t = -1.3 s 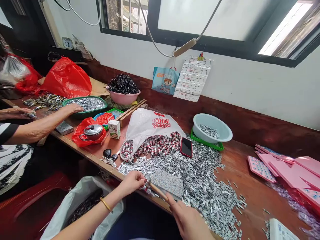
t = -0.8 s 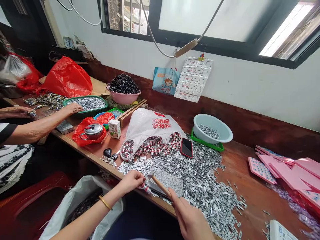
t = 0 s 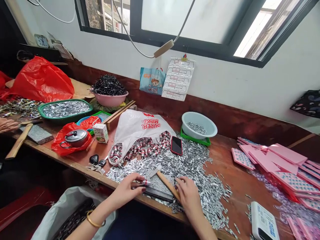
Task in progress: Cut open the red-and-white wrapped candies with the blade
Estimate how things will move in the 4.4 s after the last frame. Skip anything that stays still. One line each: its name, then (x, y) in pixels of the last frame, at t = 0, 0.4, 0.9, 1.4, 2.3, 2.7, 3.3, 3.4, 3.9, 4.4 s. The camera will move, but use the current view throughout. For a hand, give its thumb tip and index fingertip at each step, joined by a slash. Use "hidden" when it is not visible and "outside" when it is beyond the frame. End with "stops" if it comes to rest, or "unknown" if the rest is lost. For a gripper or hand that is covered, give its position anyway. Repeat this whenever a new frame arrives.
red-and-white patterned strip: (144, 183) (142, 183) (145, 189) (142, 189) (145, 196) (148, 202) (137, 191) stops
left hand: (143, 186)/(146, 182) (140, 186)/(142, 186) (140, 185)/(143, 187) (139, 186)/(143, 185) (143, 192)/(142, 203) (146, 198)/(148, 200) (137, 184)/(134, 188) (136, 185)/(133, 188) (138, 184)/(133, 187) (138, 184)/(134, 186)
right hand: (178, 184)/(174, 177) (180, 175)/(178, 177) (153, 181)/(147, 178) (147, 186)/(142, 182) (149, 196)/(145, 193) (151, 202)/(146, 200) (177, 172)/(177, 175) (177, 170)/(177, 172) (147, 185)/(145, 180) (143, 183)/(140, 185)

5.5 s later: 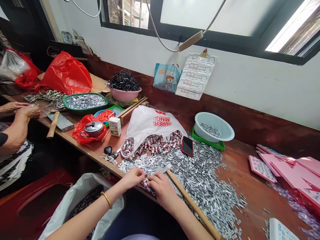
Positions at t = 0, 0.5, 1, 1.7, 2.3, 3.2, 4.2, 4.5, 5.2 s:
wooden-handled hammer: (190, 200) (185, 195) (172, 195) (169, 198) (186, 196) (188, 200) stops
red-and-white patterned strip: (146, 185) (146, 186) (147, 185) (146, 184) (156, 179) (156, 185) (156, 186) (156, 188) (159, 192)
left hand: (148, 178)/(144, 180) (148, 179)/(144, 180) (147, 180)/(144, 181) (146, 180)/(144, 182) (151, 174)/(155, 177) (155, 182)/(156, 185) (154, 183)/(159, 183) (155, 184)/(158, 185) (157, 188)/(162, 192)
right hand: (151, 185)/(145, 187) (184, 196)/(181, 185) (180, 207)/(170, 189) (177, 206)/(167, 189) (186, 198)/(181, 185) (191, 172)/(187, 175) (163, 184)/(156, 185) (162, 185)/(156, 187) (164, 190)/(160, 188)

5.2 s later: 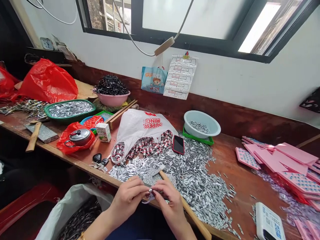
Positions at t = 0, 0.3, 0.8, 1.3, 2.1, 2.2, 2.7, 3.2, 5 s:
wooden-handled hammer: (183, 202) (183, 202) (183, 202) (183, 202) (183, 202) (183, 202) (183, 202) (183, 202) (159, 201)
red-and-white patterned strip: (149, 195) (153, 196) (142, 188) (136, 188) (136, 189) (136, 189) stops
left hand: (147, 191)/(152, 195) (153, 192)/(156, 195) (143, 181)/(140, 186) (139, 181)/(133, 186) (139, 182)/(135, 185) (139, 182)/(135, 185) (139, 182)/(136, 185) (140, 183)/(137, 184) (137, 185)/(138, 189)
right hand: (155, 193)/(150, 191) (157, 194)/(154, 194) (182, 170)/(183, 173) (178, 172)/(175, 173) (140, 187)/(136, 189) (141, 187)/(135, 188) (141, 189)/(135, 190) (151, 191)/(143, 185) (165, 208)/(158, 193)

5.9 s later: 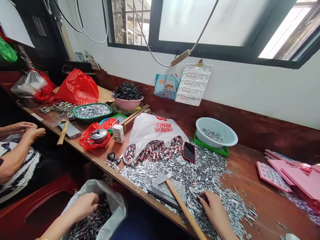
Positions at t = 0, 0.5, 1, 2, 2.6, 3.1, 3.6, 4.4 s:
red-and-white patterned strip: hidden (157, 154) (146, 170) (151, 188) (150, 188) (151, 188) (154, 190) (162, 200)
left hand: (104, 203)/(99, 205) (159, 156)/(157, 156) (155, 176)/(151, 170) (149, 183)/(152, 184) (149, 184)/(152, 185) (149, 184)/(153, 185) (153, 187)/(155, 192) (161, 196)/(162, 195)
right hand: (201, 196)/(200, 196) (198, 193)/(196, 194) (195, 188)/(191, 187) (157, 184)/(154, 186) (158, 186)/(154, 189) (159, 186)/(154, 190) (159, 189)/(157, 187) (167, 199)/(163, 197)

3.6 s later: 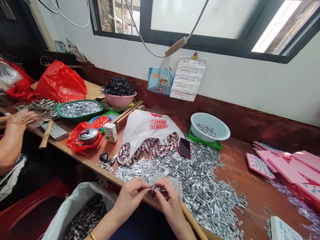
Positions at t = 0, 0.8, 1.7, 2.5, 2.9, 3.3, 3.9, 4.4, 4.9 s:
red-and-white patterned strip: (151, 192) (159, 202) (140, 192) (144, 193) stops
left hand: (149, 189)/(151, 193) (158, 199)/(159, 197) (142, 186)/(140, 189) (145, 185)/(141, 187) (145, 186)/(143, 188) (144, 186)/(142, 188) (143, 187)/(143, 187) (144, 186)/(143, 187) (146, 185)/(143, 188)
right hand: (155, 190)/(153, 189) (164, 201)/(160, 198) (183, 180)/(180, 177) (157, 188)/(149, 187) (151, 186)/(149, 187) (149, 187)/(147, 188) (148, 189)/(142, 192) (148, 193)/(142, 195) (154, 189)/(143, 195)

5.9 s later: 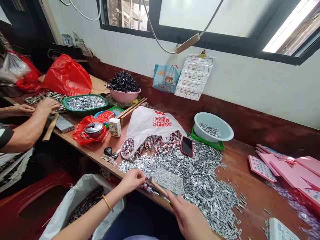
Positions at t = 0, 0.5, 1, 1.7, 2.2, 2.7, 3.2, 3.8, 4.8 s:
wooden-handled hammer: (169, 198) (170, 198) (170, 198) (195, 203) stops
red-and-white patterned strip: (147, 187) (146, 186) (147, 186) (157, 184) (157, 183) (158, 186) (157, 185) (158, 186) (164, 191)
left hand: (145, 180)/(144, 183) (145, 180)/(144, 184) (146, 181)/(146, 183) (154, 181)/(156, 185) (152, 178)/(157, 181) (157, 183)/(158, 186) (155, 180)/(157, 183) (157, 182)/(156, 186) (163, 187)/(167, 190)
right hand: (179, 207)/(166, 189) (178, 208)/(166, 188) (178, 206)/(166, 188) (193, 174)/(190, 176) (167, 182)/(162, 182) (165, 182)/(159, 182) (164, 182)/(158, 183) (163, 185)/(160, 183) (166, 191)/(164, 190)

